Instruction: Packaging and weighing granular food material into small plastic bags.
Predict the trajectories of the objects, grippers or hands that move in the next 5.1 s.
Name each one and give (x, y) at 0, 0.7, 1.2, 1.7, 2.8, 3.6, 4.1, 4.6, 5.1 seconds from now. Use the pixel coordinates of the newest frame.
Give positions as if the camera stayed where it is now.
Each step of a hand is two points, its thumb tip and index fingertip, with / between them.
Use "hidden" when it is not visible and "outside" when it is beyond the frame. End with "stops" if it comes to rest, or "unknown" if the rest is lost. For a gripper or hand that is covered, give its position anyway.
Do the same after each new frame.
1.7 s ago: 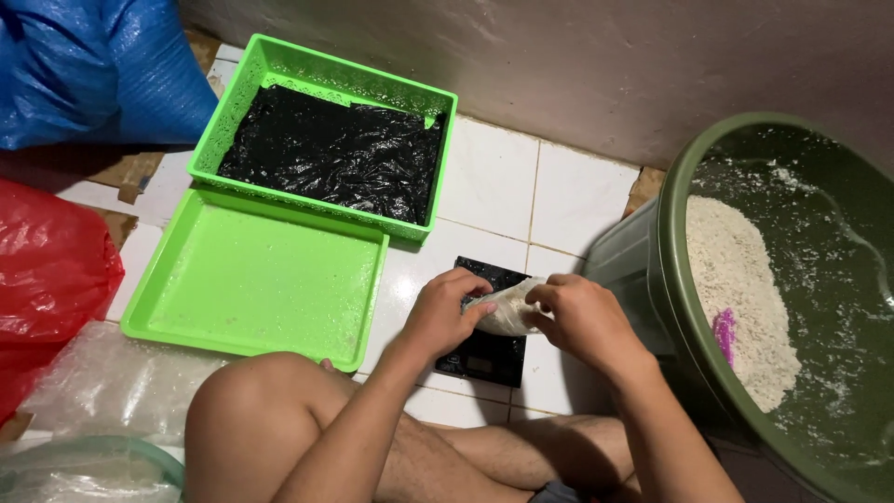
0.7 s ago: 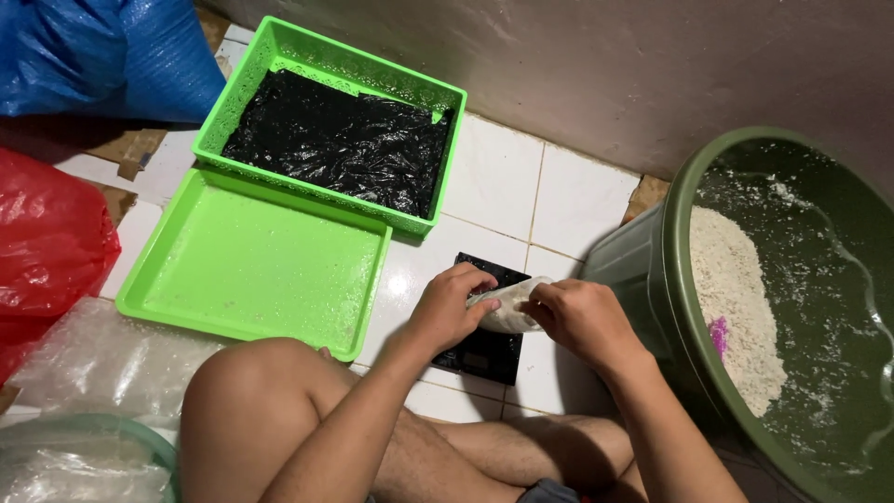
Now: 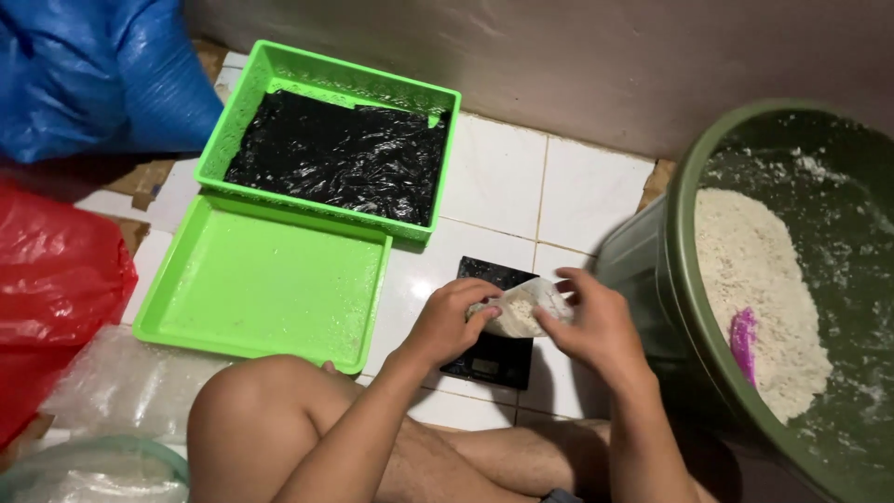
left hand: (494, 311)/(500, 295) (491, 312)/(498, 296) (507, 322)/(510, 264) (503, 312)/(497, 260) (487, 312)/(508, 280) stops
right hand: (539, 313)/(560, 276) (566, 322)/(534, 289) (528, 334)/(536, 303) (526, 319)/(532, 312) (529, 322)/(530, 316) (520, 316)/(523, 311) (521, 315)/(523, 313) (529, 321)/(532, 317) (520, 317)/(522, 314)

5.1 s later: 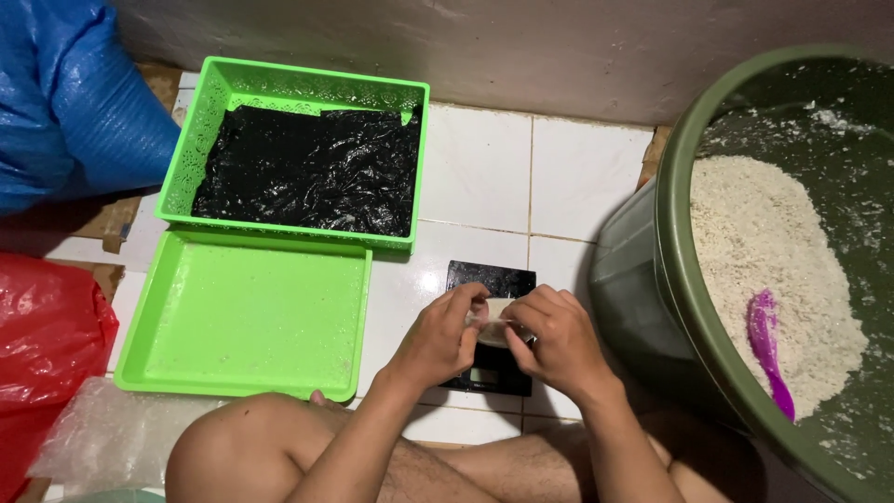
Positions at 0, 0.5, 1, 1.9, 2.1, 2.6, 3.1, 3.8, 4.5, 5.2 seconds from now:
small clear zip bag of grains: (493, 320) (502, 325) (506, 326) (524, 307) (526, 307) (529, 309) (525, 310) (545, 385) (565, 412) (580, 419)
left hand: (468, 323)/(486, 290) (474, 323)/(493, 295) (475, 319)/(498, 289) (490, 313)/(503, 290) (494, 312)/(500, 294) (493, 317)/(511, 289) (489, 318)/(508, 292) (475, 324)/(506, 290) (500, 320)/(512, 300) (511, 329)/(526, 300)
right hand: (508, 325)/(510, 322) (525, 331)/(527, 327) (526, 329)/(523, 323) (534, 319)/(529, 301) (556, 319)/(552, 277) (536, 324)/(533, 295) (532, 320)/(527, 291) (541, 333)/(532, 300) (551, 377)/(576, 334) (533, 325)/(538, 321)

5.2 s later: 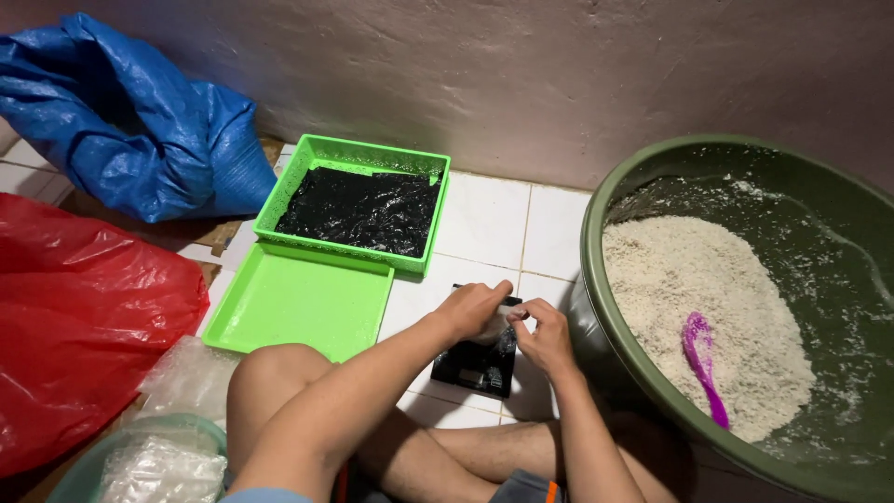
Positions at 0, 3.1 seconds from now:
small clear zip bag of grains: (496, 323) (318, 141)
left hand: (491, 317)/(503, 294) (427, 191)/(406, 168)
right hand: (512, 320)/(514, 314) (483, 311)/(481, 302)

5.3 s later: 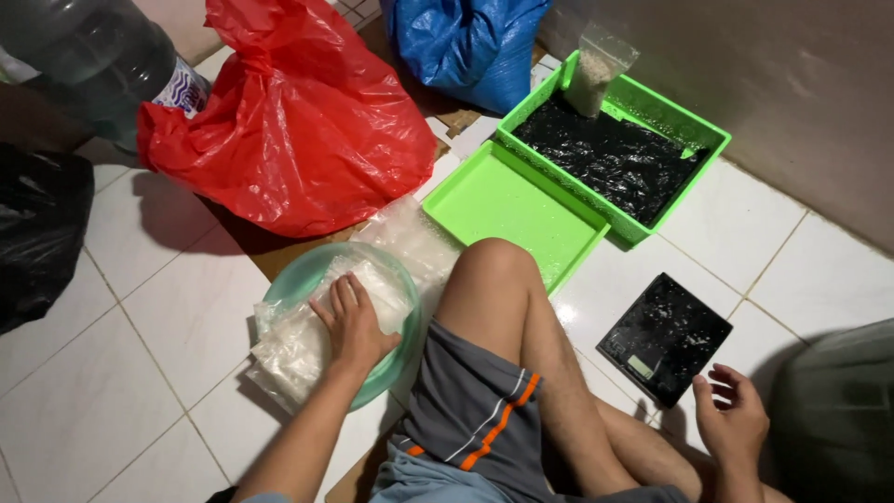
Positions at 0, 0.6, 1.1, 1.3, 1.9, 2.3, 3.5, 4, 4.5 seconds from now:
small clear plastic bag: hidden (678, 268) (707, 311) (704, 310) (712, 300) (748, 375) outside outside outside
left hand: (398, 334)/(350, 275) (703, 313)/(680, 205) (724, 317)/(731, 272) (724, 325)/(727, 263) (712, 338)/(738, 269) (757, 435)/(831, 339) outside outside outside
right hand: (820, 461)/(843, 435) (681, 415)/(724, 336) (661, 411)/(731, 327) (661, 401)/(734, 322) (655, 388)/(745, 317) (689, 383)/(773, 315) outside outside outside

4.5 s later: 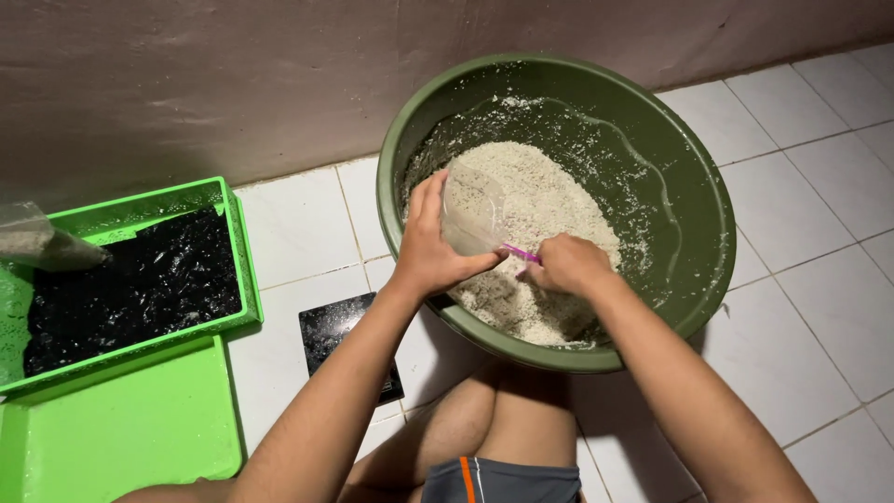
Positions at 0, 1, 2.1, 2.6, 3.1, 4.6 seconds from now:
purple plastic scoop: (522, 254) (538, 187) (526, 282) (577, 224) (541, 189) (571, 184)
left hand: (502, 258)/(451, 172) (501, 257)/(437, 165) (502, 261)/(448, 172) (504, 260)/(442, 169) (504, 258)/(432, 165) (505, 260)/(434, 167)
right hand: (540, 270)/(552, 273) (551, 229)/(574, 239) (548, 279)/(547, 280) (600, 236)/(598, 230) (575, 220)/(571, 214) (602, 210)/(599, 200)

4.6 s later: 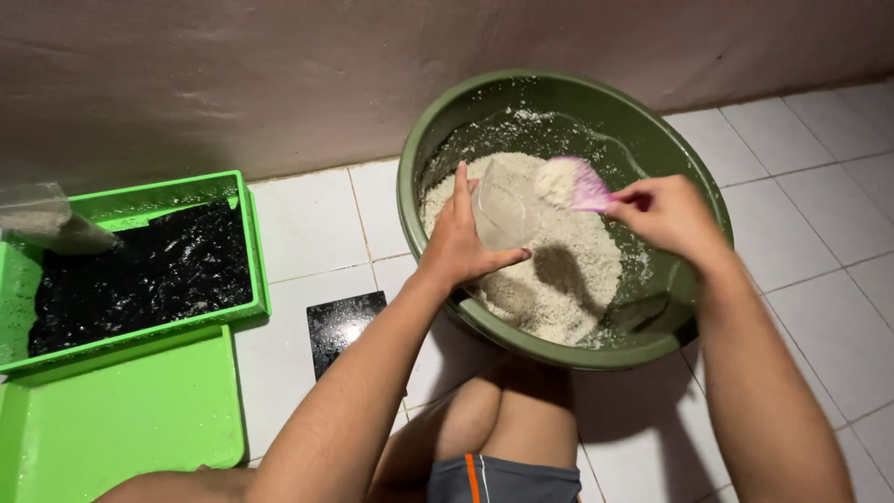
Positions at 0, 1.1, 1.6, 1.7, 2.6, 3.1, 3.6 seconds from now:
purple plastic scoop: (587, 191) (537, 291) (570, 255) (576, 247) (555, 183) (532, 273) (568, 244)
right hand: (615, 217)/(612, 208) (562, 296)/(563, 295) (596, 264)/(592, 264) (598, 261)/(594, 259) (593, 207)/(601, 215) (550, 285)/(550, 281) (592, 256)/(588, 252)

